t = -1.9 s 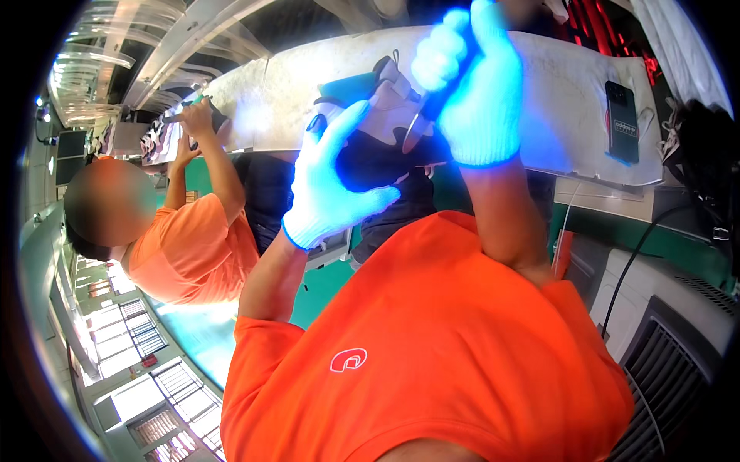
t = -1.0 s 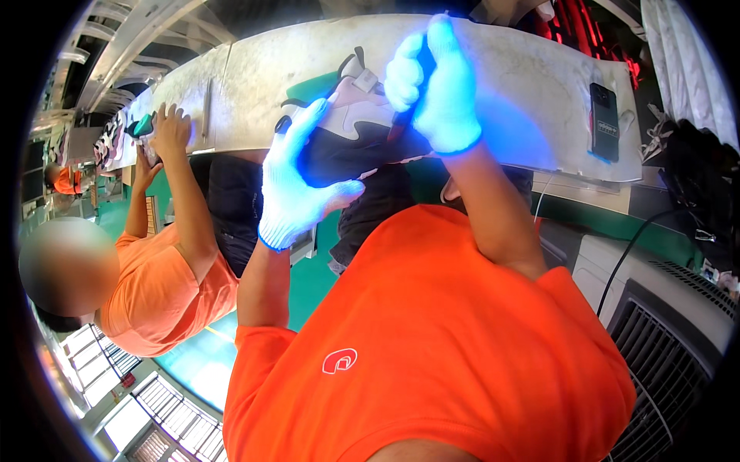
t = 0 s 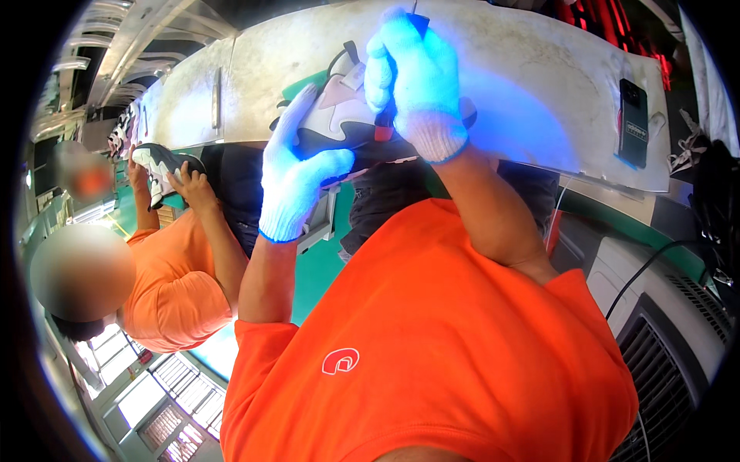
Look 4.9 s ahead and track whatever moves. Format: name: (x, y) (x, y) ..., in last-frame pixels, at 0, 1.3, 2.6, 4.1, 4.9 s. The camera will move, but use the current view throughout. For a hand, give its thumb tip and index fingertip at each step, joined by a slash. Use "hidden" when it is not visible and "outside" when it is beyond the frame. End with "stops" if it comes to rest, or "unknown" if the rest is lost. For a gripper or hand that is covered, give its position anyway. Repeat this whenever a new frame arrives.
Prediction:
grey and black sneaker with pink sole on green last: (345, 113) (417, 90) (459, 90) (468, 93) (464, 97)
black-handled knife: (388, 98) (540, 61) (523, 70) (513, 86) (570, 133)
left hand: (349, 158)/(313, 89) (376, 85)/(359, 46) (444, 136)/(454, 33) (462, 136)/(464, 42) (456, 145)/(467, 64)
right hand: (387, 25)/(379, 51) (511, 56)/(508, 54) (541, 9)/(529, 29) (572, 38)/(539, 57) (600, 96)/(577, 78)

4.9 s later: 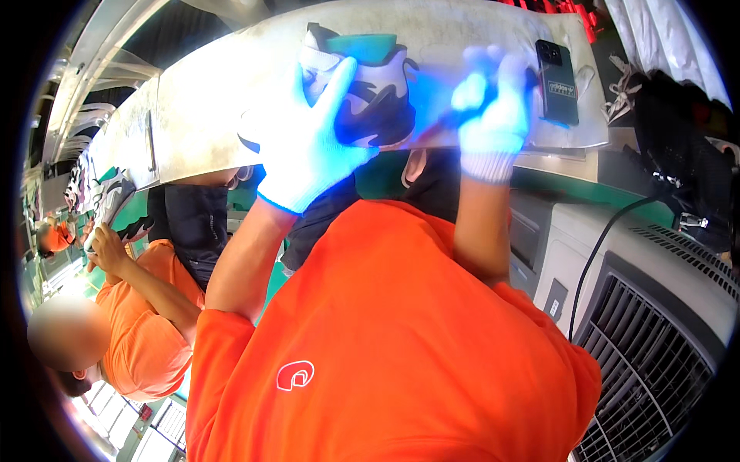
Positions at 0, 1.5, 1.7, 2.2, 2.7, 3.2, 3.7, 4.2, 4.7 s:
grey and black sneaker with pink sole on green last: (358, 95) (362, 79) (364, 82) (363, 81) (358, 78) (353, 95) (348, 106) (340, 97) (326, 108)
black-handled knife: (474, 104) (408, 73) (408, 76) (406, 78) (397, 41) (488, 59) (486, 76) stops
left hand: (363, 143)/(353, 61) (350, 126)/(362, 53) (349, 128)/(359, 56) (352, 123)/(355, 63) (351, 129)/(355, 44) (347, 150)/(330, 43) (345, 159)/(325, 61) (351, 144)/(310, 48) (218, 106)/(219, 87)
right hand: (502, 58)/(477, 47) (469, 29)/(437, 30) (474, 33)/(446, 33) (467, 32)/(448, 41) outside/(407, 12) (445, 69)/(484, 33) (381, 155)/(383, 117) (360, 133)/(379, 88) (373, 125)/(391, 81)

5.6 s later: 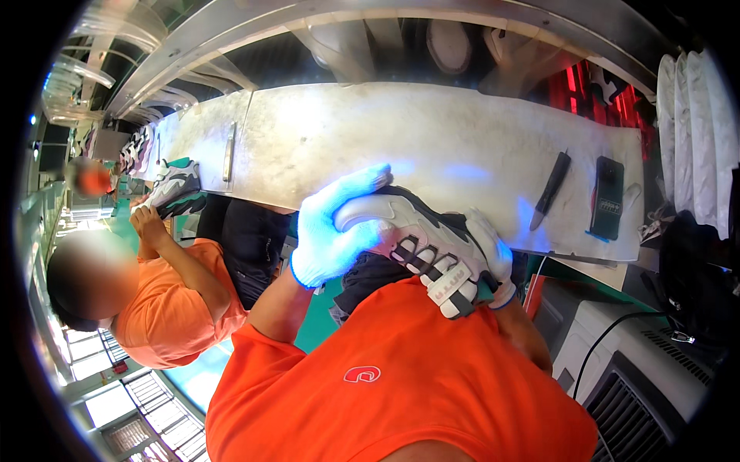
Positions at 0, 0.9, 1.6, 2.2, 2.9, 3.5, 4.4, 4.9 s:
grey and black sneaker with pink sole on green last: (419, 237) (421, 146) (430, 137) (429, 184) hidden hidden hidden hidden
black-handled knife: (550, 189) (540, 157) (486, 182) (509, 193) (531, 205) stops
grey sneaker upper on last: hidden hidden hidden (489, 46) (489, 46) (485, 44) (596, 128) (633, 130)
left hand: (387, 234)/(379, 176) (379, 157)/(372, 132) (406, 172)/(397, 117) (405, 215)/(394, 169) (395, 198)/(378, 165) (390, 195)/(377, 176) stops
right hand: (470, 240)/(466, 221) (529, 161)/(564, 145) (472, 188)/(482, 186) (478, 195)/(502, 154) unknown

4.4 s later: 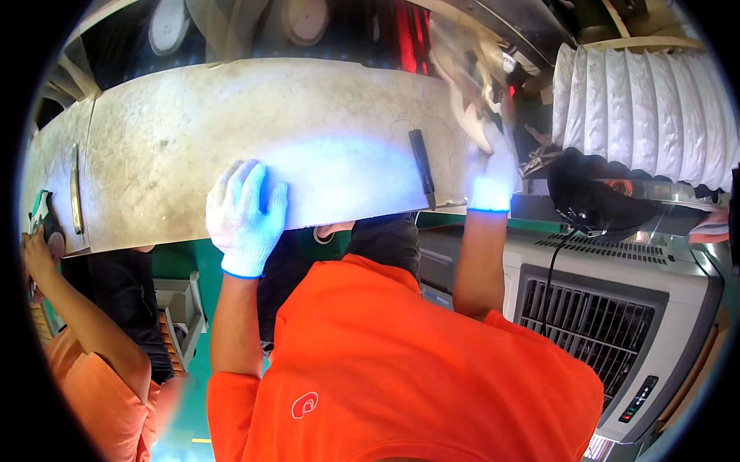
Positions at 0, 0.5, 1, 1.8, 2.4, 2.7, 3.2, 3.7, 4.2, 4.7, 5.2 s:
grey sneaker upper on last: (474, 92) (499, 91) (481, 64) hidden hidden hidden hidden hidden hidden hidden hidden
grey sneaker upper on last: (305, 20) (305, 20) (305, 20) (305, 20) (305, 20) (305, 20) (305, 20) (305, 20) (305, 20) (305, 20) (281, 48)
left hand: (275, 183)/(262, 167) (273, 186)/(260, 169) (272, 186)/(259, 169) (257, 209)/(249, 193) (257, 212)/(252, 200) (261, 209)/(256, 196) (266, 202)/(262, 191) (265, 187)/(263, 182) (270, 189)/(261, 181) (229, 53)/(188, 21) (255, 4)/outside
right hand: (490, 125)/(495, 114) (483, 112)/(499, 112) (470, 76)/(477, 71) (475, 57)/(484, 57) (492, 62)/(500, 62) (497, 70)/(504, 71) (499, 70)/(506, 72) (498, 63)/(504, 66) (494, 43)/(498, 46) (405, 152)/(412, 132) (406, 85)/(427, 56)

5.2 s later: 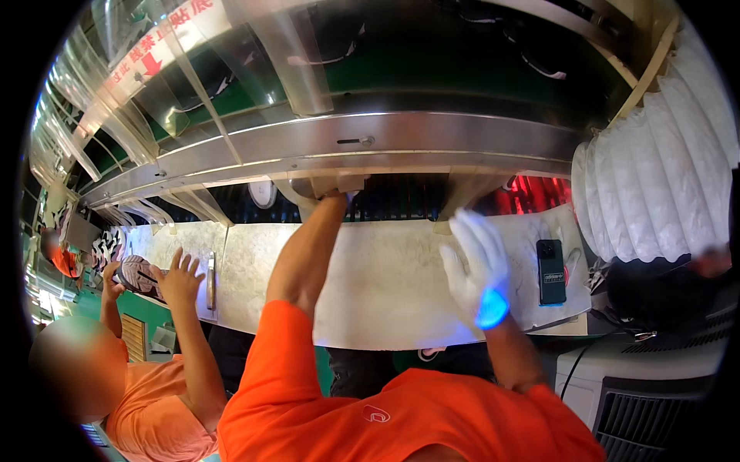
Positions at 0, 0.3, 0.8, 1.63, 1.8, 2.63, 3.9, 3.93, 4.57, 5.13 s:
grey sneaker upper on last: (365, 216) (357, 237) (371, 320) (379, 312) (400, 321) (432, 361) (431, 354) (431, 355) (443, 349) (431, 340)
black and pink shoe sole: hidden hidden (409, 196) (433, 305) (456, 362) (437, 390) (434, 393) (433, 394) (424, 387) (411, 380)
left hand: (359, 163)/(354, 153) (339, 250)/(362, 240) (377, 364)/(389, 350) (381, 350)/(381, 328) (399, 344)/(393, 299) (422, 398)/(415, 385) (418, 398)/(428, 357) (416, 396)/(427, 358) (419, 397)/(417, 354) (398, 392)/(397, 353)
right hand: (448, 247)/(457, 223) (343, 65)/(353, 33) (438, 257)/(431, 236) (452, 355)/(450, 342) (459, 376)/(469, 358) (444, 391)/(451, 374) (419, 396)/(446, 363) (416, 397)/(443, 363) (409, 393)/(447, 350) (394, 383)/(430, 351)

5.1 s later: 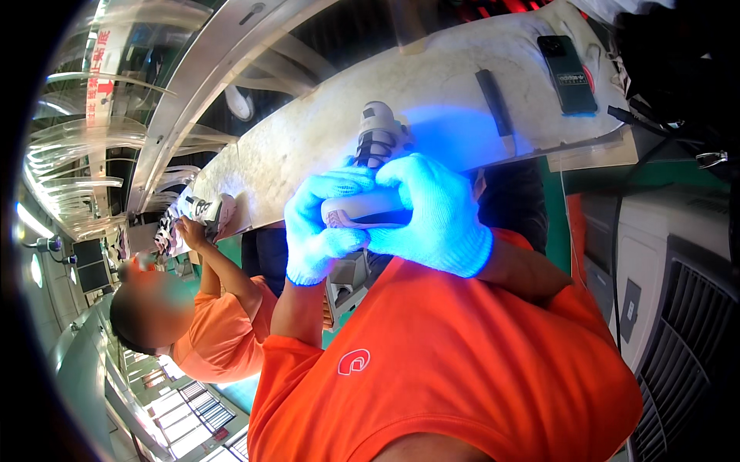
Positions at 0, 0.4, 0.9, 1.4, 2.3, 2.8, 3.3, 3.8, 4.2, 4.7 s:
grey sneaker upper on last: (372, 164) (357, 171) (357, 171) (347, 164) (345, 159) (339, 157) (350, 154) (353, 150) (343, 156) (347, 152)
black and pink shoe sole: (376, 222) (360, 225) (364, 220) (345, 210) (345, 197) (339, 193) (351, 189) (351, 185) (346, 191) (355, 191)
left hand: (362, 240)/(351, 193) (358, 232)/(339, 197) (344, 229)/(326, 193) (348, 220)/(321, 182) (324, 210)/(303, 176) (321, 210)/(302, 162) (341, 199)/(310, 156) (336, 199)/(313, 156) (316, 182)/(307, 151) (343, 188)/(322, 154)
right hand: (360, 231)/(384, 179) (340, 233)/(358, 182) (365, 234)/(372, 188) (345, 222)/(349, 175) (358, 208)/(371, 175) (348, 204)/(355, 153) (362, 205)/(379, 168) (370, 197)/(386, 170) (365, 199)/(376, 161) (362, 193)/(371, 160)

